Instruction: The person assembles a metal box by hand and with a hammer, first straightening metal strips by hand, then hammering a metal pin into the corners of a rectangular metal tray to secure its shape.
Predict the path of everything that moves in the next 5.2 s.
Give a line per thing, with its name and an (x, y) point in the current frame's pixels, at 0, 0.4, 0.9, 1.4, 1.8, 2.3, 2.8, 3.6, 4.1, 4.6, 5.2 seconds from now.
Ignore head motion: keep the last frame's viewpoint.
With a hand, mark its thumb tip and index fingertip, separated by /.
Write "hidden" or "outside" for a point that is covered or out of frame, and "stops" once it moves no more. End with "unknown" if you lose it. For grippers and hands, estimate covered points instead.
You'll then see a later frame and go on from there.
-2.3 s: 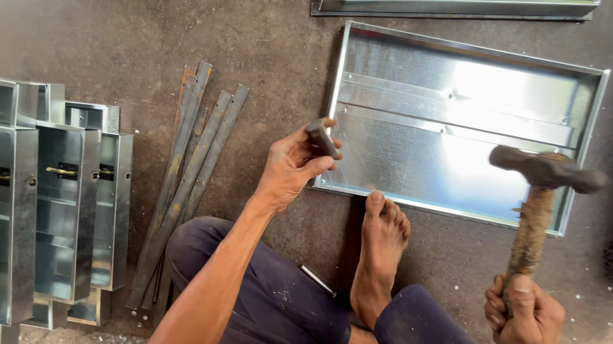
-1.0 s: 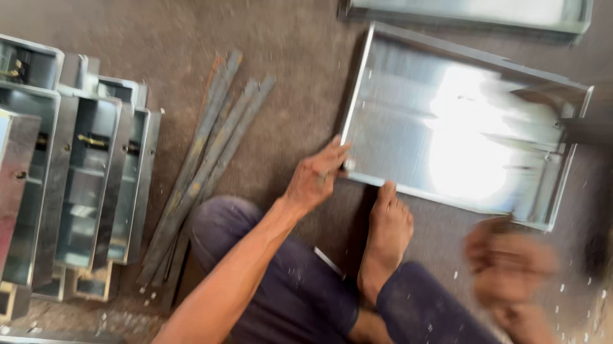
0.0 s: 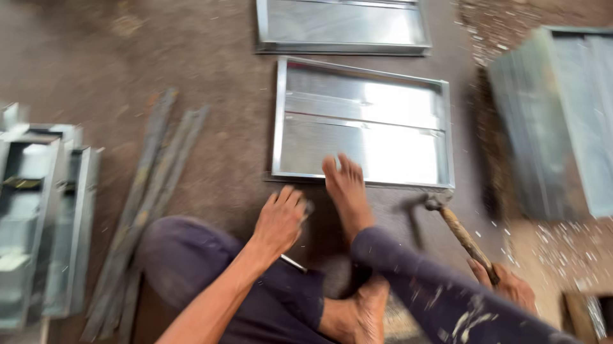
ball-peen hammer with wooden handle: (460, 234) (499, 222) (499, 222) (499, 222) (499, 222) (499, 222) (436, 235) (400, 194) (473, 178) (412, 192) (415, 220)
rectangular metal tray with strip along its edge: (362, 122) (370, 116) (416, 76) (394, 76) (392, 71) (343, 132) (335, 138) stops
short thick steel punch: (305, 207) (310, 257) (310, 257) (310, 257) (310, 257) (310, 257) (278, 275) (303, 222) (303, 222) (316, 224) (331, 227)
thin steel punch: (293, 263) (293, 263) (293, 263) (293, 263) (293, 263) (293, 263) (271, 266) (286, 184) (376, 171) (375, 169) (339, 248)
left hand: (302, 216)/(302, 201) (324, 187)/(325, 168) (366, 94)/(350, 65) (364, 83)/(342, 60) (370, 110)/(354, 89) (323, 201)/(330, 188) (260, 279)/(267, 267) (281, 211)/(283, 193) (366, 186)/(374, 181) (363, 180)/(372, 179) (335, 239)/(332, 227)
right hand: (398, 208)/(403, 193) (477, 206)/(478, 198) (488, 178)/(489, 175) (441, 60)/(443, 52) (435, 73)/(428, 66) (387, 196)/(374, 193) (437, 262)/(456, 252) (406, 242)/(415, 254) (470, 238)/(459, 251) (438, 244)/(440, 263) (424, 266)/(427, 285)

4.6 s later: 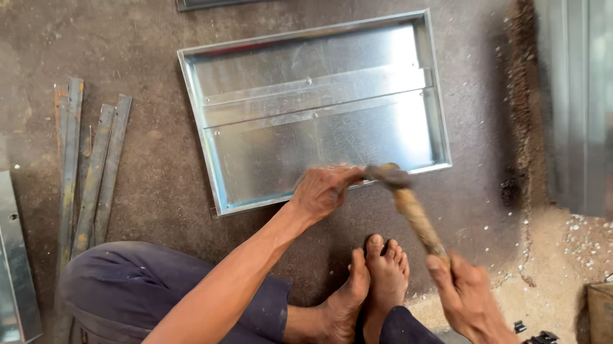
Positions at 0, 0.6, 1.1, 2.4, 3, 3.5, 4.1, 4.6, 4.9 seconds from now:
ball-peen hammer with wooden handle: (415, 218) (419, 238) (431, 239) (404, 222) (451, 245) (434, 221) stops
rectangular metal tray with strip along its edge: (316, 110) (316, 110) (316, 110) (316, 110) (316, 110) (297, 110) outside outside outside
short thick steel punch: (291, 230) (309, 234) (361, 183) (361, 175) (399, 152) (319, 263) stops
thin steel punch: (364, 176) (310, 286) stops
left hand: (354, 173)/(366, 170) (312, 253)/(311, 233) (346, 182)/(367, 173) (344, 166)/(362, 162) (387, 156)/(393, 150) (285, 224)/(277, 189) outside outside outside
right hand: (446, 268)/(445, 284) (427, 272)/(428, 290) (446, 276)/(434, 288) (427, 262)/(428, 273) (459, 265)/(473, 262) (390, 198)/(391, 162) outside outside outside

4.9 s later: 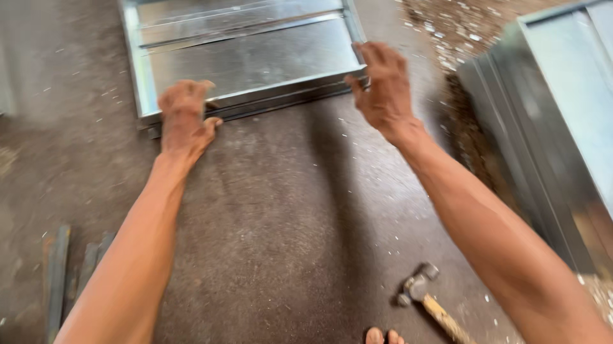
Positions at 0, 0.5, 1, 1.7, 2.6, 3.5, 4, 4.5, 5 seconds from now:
ball-peen hammer with wooden handle: (439, 313) (439, 313) (439, 313) outside (303, 260) outside outside stops
rectangular metal tray with strip along its edge: (244, 40) (253, 183) (253, 183) (253, 183) (253, 183) (253, 183) (253, 183) hidden hidden
rectangular metal tray: (579, 96) (506, 218) (332, 241) (308, 221) (315, 219) (306, 247) stops
flat metal strip with holes: (57, 282) (57, 282) (57, 282) (57, 282) (57, 282) outside outside outside outside
left hand: (223, 119)/(214, 93) (357, 294)/(340, 259) outside outside (199, 250)/(193, 249) outside/(36, 341) (348, 322)/(352, 318) outside outside
right hand: (362, 78)/(368, 52) (466, 261)/(459, 263) (331, 338)/(319, 323) outside (306, 311)/(306, 279) outside (497, 310)/(506, 298) (502, 309)/(507, 307) (481, 317)/(479, 308)

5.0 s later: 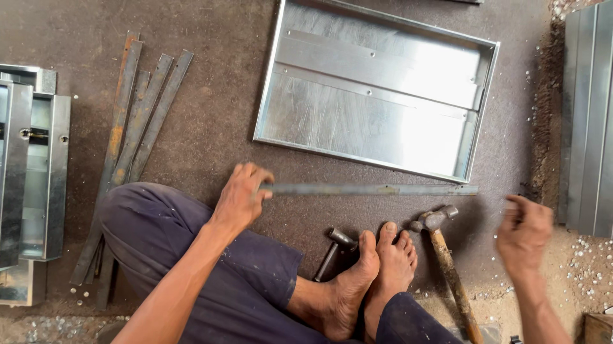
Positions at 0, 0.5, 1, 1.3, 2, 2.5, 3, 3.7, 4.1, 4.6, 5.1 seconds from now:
flat metal strip with holes: (362, 189) (355, 192) (371, 192) (362, 185) (368, 184) (373, 185) (353, 179) (340, 172) (339, 169) (349, 166) (359, 163)
left hand: (270, 193)/(271, 180) (255, 200)/(249, 178) (274, 185)/(276, 170) (272, 177)/(275, 163) (280, 178)/(281, 162) (282, 177)/(283, 161) (280, 170)/(278, 165) (244, 152)/(223, 142) (241, 150)/(221, 147) (242, 146)/(224, 145) (250, 154)/(242, 138)
right hand: (508, 207)/(508, 201) (348, 209)/(342, 201) (299, 173)/(296, 160) (317, 190)/(314, 170) (323, 188)/(314, 169) (326, 187)/(316, 168) (376, 194)/(379, 187) (459, 190)/(466, 188) (449, 192)/(456, 183) (453, 189)/(463, 181) (461, 192)/(471, 186)

